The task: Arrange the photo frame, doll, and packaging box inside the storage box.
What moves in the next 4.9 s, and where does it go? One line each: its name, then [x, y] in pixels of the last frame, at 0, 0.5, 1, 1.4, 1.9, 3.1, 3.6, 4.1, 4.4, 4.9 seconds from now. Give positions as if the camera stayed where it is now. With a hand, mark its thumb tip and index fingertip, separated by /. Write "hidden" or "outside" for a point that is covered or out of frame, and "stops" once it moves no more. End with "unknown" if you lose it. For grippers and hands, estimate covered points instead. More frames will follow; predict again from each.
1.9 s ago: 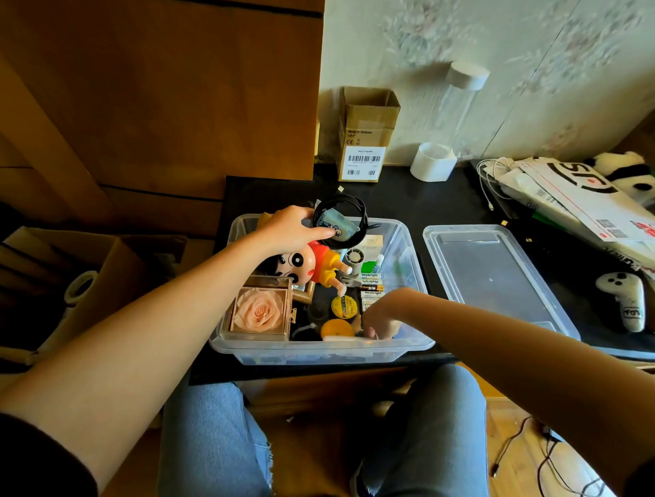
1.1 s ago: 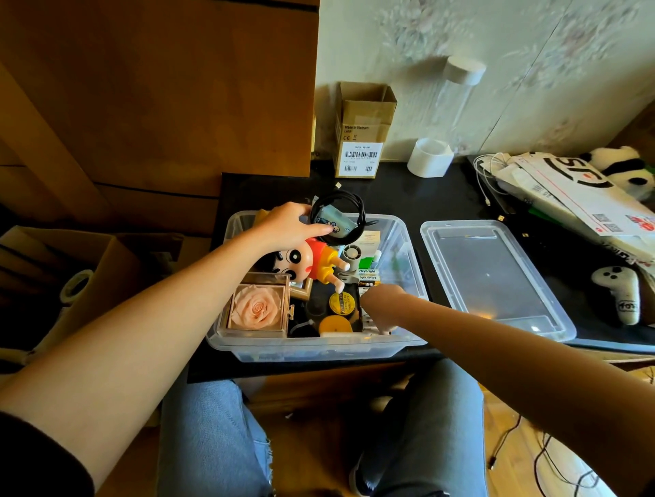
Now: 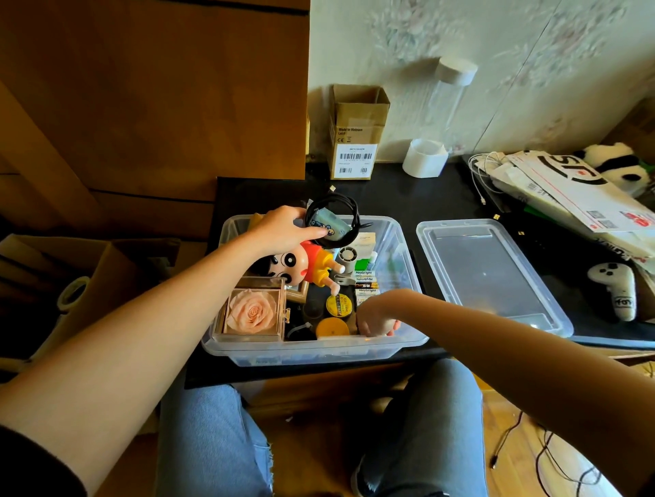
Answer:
coiled black cable: [333, 220] [333, 220] [332, 220] [332, 219] [331, 217] [341, 318] stops
light blue tissue packet: [330, 223] [330, 223] [329, 224] [329, 223] [329, 220] [318, 316] stops
wooden photo frame: [256, 220] [256, 220] [256, 220] [256, 220] [256, 220] [256, 220] [283, 252] [274, 208] [273, 209] [270, 215]
left hand: [327, 228]/[322, 223] [327, 228]/[323, 224] [327, 228]/[323, 224] [327, 229]/[323, 224] [325, 226]/[326, 212] [341, 291]/[330, 278] [270, 244]/[259, 220] [252, 209]/[244, 179] [252, 209]/[244, 181] [250, 218]/[232, 192]
right hand: [374, 335]/[380, 338] [376, 336]/[386, 341] [368, 329]/[374, 331] [346, 307]/[349, 308] [329, 246]/[311, 275] [355, 274]/[353, 279] [325, 275]/[338, 286] [323, 275]/[317, 277] [309, 271]/[307, 276] [313, 268]/[305, 261]

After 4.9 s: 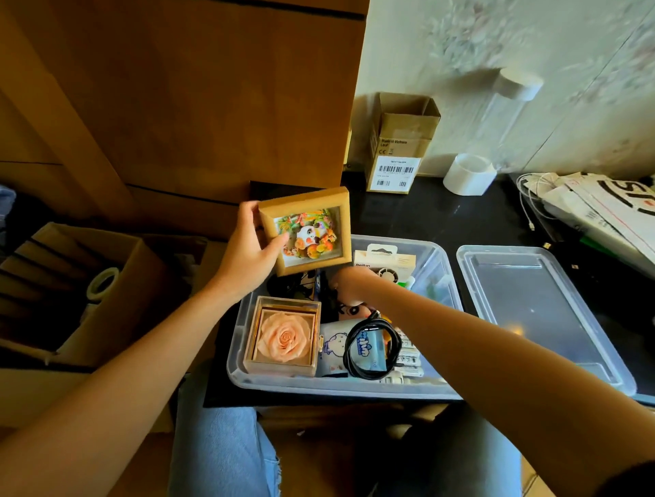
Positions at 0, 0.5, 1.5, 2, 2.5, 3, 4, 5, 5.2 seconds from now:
wooden photo frame: [307, 233] [311, 239] [312, 236] [310, 235] [309, 234] [309, 234] [309, 234] [310, 257] [310, 258]
small blue printed box: [310, 282] [310, 282] [310, 282] [310, 282] [317, 287] hidden hidden [334, 301] [334, 301]
left hand: [286, 235]/[270, 206] [293, 234]/[280, 193] [278, 228]/[280, 201] [276, 229]/[278, 202] [276, 228]/[277, 202] [276, 226]/[277, 200] [276, 226]/[278, 199] [284, 251]/[294, 225] [286, 250]/[298, 226]
right hand: [345, 289]/[336, 279] [322, 299]/[328, 307] [326, 288]/[326, 290] [320, 285]/[329, 285] [320, 286]/[309, 267] [299, 291]/[285, 289] [277, 292]/[274, 287] [350, 269]/[353, 282] [385, 298]/[393, 298]

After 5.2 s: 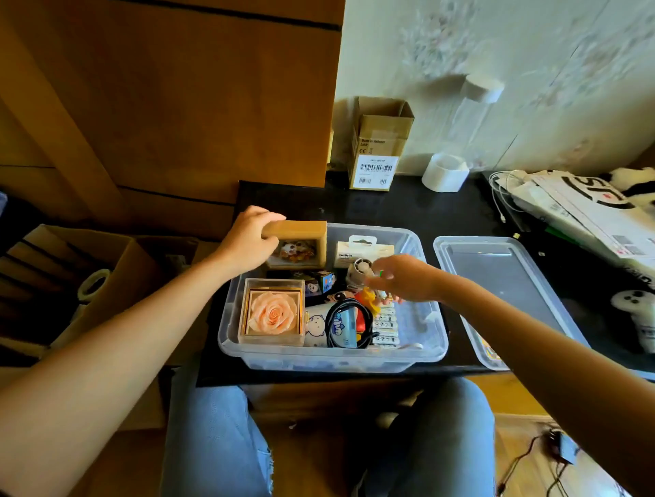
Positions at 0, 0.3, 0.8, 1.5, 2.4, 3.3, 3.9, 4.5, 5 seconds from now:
coiled black cable: [349, 324] [349, 324] [343, 318] [338, 312] [323, 298] [327, 294] [334, 288] [336, 316] [336, 316]
light blue tissue packet: [330, 326] [330, 326] [329, 328] [314, 328] [311, 323] [314, 321] [322, 304] [323, 320] [323, 320]
white cylindrical gadget with strap: hidden hidden hidden [336, 330] [336, 330] [336, 330] [369, 336] [386, 331] [386, 331]
left hand: [272, 237]/[284, 216] [335, 240]/[347, 236] [342, 297]/[359, 292] [363, 310]/[371, 288] [358, 306]/[367, 305] [353, 301]/[360, 303] [344, 301]/[350, 271] [294, 336]/[298, 288] [308, 317]/[300, 300]
right hand: [363, 278]/[372, 279] [377, 297]/[378, 287] [368, 337]/[373, 339] [365, 294]/[362, 307] [373, 343]/[374, 337] [379, 358]/[390, 344] [357, 324]/[369, 327] [346, 293]/[365, 312] [284, 291]/[298, 318]

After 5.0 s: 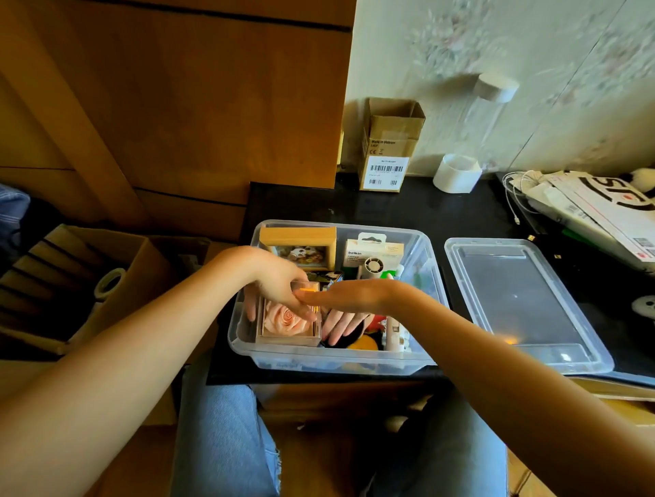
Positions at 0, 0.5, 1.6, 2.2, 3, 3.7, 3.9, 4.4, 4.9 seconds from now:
coiled black cable: [346, 330] [346, 330] [346, 330] [368, 324] [386, 316] stops
light blue tissue packet: [331, 320] [331, 320] [331, 320] [347, 319] [373, 318] stops
clear box with pink rose: [289, 314] [308, 291] [301, 255] stops
light blue and white packaging box: hidden [271, 327] [271, 327] [271, 334] [289, 319] [264, 320] stops
left hand: [317, 318]/[308, 300] [327, 247]/[329, 250] [307, 236]/[300, 256] [296, 328]/[297, 331] [299, 335]/[304, 311] [291, 275]/[275, 271] [294, 275]/[275, 270] [296, 333]/[292, 297] [277, 328]/[295, 288]
right hand: [293, 291]/[307, 319] [327, 264]/[325, 282] [340, 297]/[355, 305] [354, 307]/[362, 304] [344, 289]/[332, 295] [303, 331]/[298, 337] [300, 330]/[304, 333] [276, 337]/[286, 321] [273, 342]/[284, 332]

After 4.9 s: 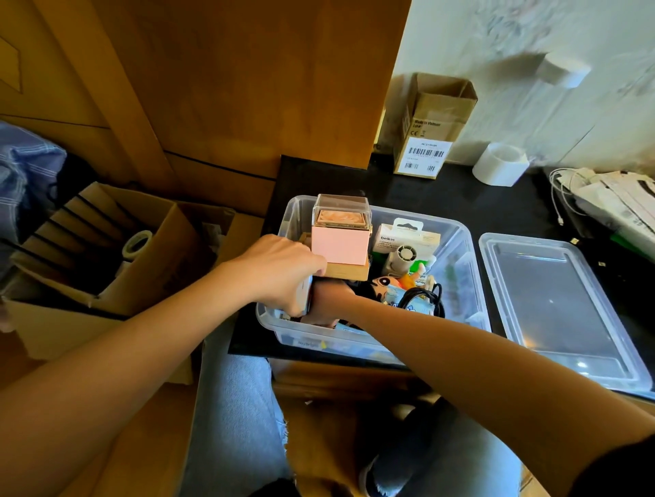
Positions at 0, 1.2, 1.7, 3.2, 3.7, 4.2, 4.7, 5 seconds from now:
coiled black cable: [421, 304] [421, 304] [420, 316] [352, 320] stops
light blue tissue packet: [409, 301] [409, 301] [408, 324] [341, 308] stops
light blue and white packaging box: [299, 298] [311, 318] [320, 301] stops
white cylindrical gadget with strap: hidden hidden hidden [434, 317] [396, 269] [396, 268] [399, 265] [400, 265]
bunch of small white tubes: hidden [390, 285] [450, 274] [451, 271] [421, 320] hidden hidden hidden
left hand: [304, 306]/[326, 268] [339, 307]/[349, 286] [435, 314]/[423, 291] [420, 312]/[425, 303] [383, 269]/[383, 251] [383, 264]/[401, 242] [381, 257]/[409, 238] [391, 248]/[407, 231]
right hand: [296, 319]/[307, 311] [381, 292]/[393, 297] [435, 276]/[450, 282] [439, 273]/[451, 273] [430, 340]/[414, 318] [424, 352]/[417, 332] [426, 355]/[416, 340] [425, 327]/[421, 311]

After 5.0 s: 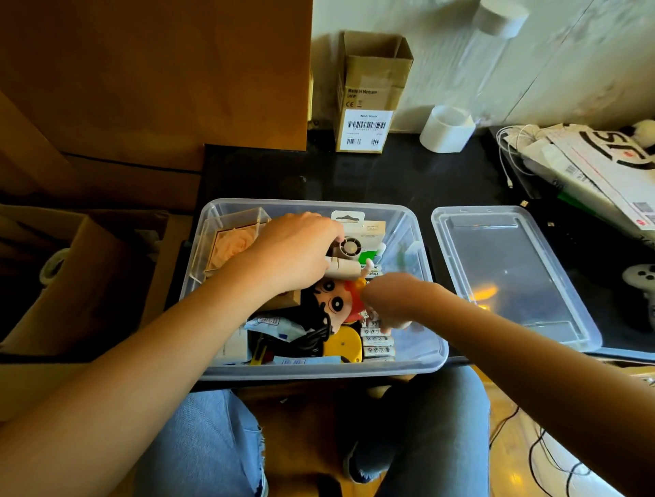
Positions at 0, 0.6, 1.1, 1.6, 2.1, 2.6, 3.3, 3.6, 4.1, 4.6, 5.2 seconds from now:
cartoon boy doll in red and yellow: [345, 300] [351, 308] [342, 307] [335, 301] [333, 302] [334, 302] [333, 302] [330, 299] [331, 300] [328, 298] [318, 284]
white cylindrical gadget with strap: [342, 268] [314, 258] hidden hidden hidden hidden hidden hidden hidden hidden [317, 268]
bunch of small white tubes: hidden [389, 270] [385, 248] hidden hidden hidden hidden hidden hidden hidden hidden
left hand: [329, 250]/[346, 227] [378, 311]/[377, 272] [362, 305]/[360, 275] [324, 261]/[344, 272] [328, 259]/[342, 275] [327, 259]/[340, 274] [328, 260]/[341, 273] [326, 259]/[327, 273] [321, 260]/[328, 276] [316, 262]/[327, 263] [272, 354]/[290, 317]
right hand: [381, 328]/[375, 309] [385, 279]/[387, 265] [390, 251]/[390, 237] [379, 262]/[372, 255] [379, 258]/[371, 251] [371, 269]/[369, 258] [376, 264]/[371, 260] [372, 265]/[368, 263] [378, 272]/[373, 266] [357, 315]/[366, 312] [318, 353]/[299, 323]

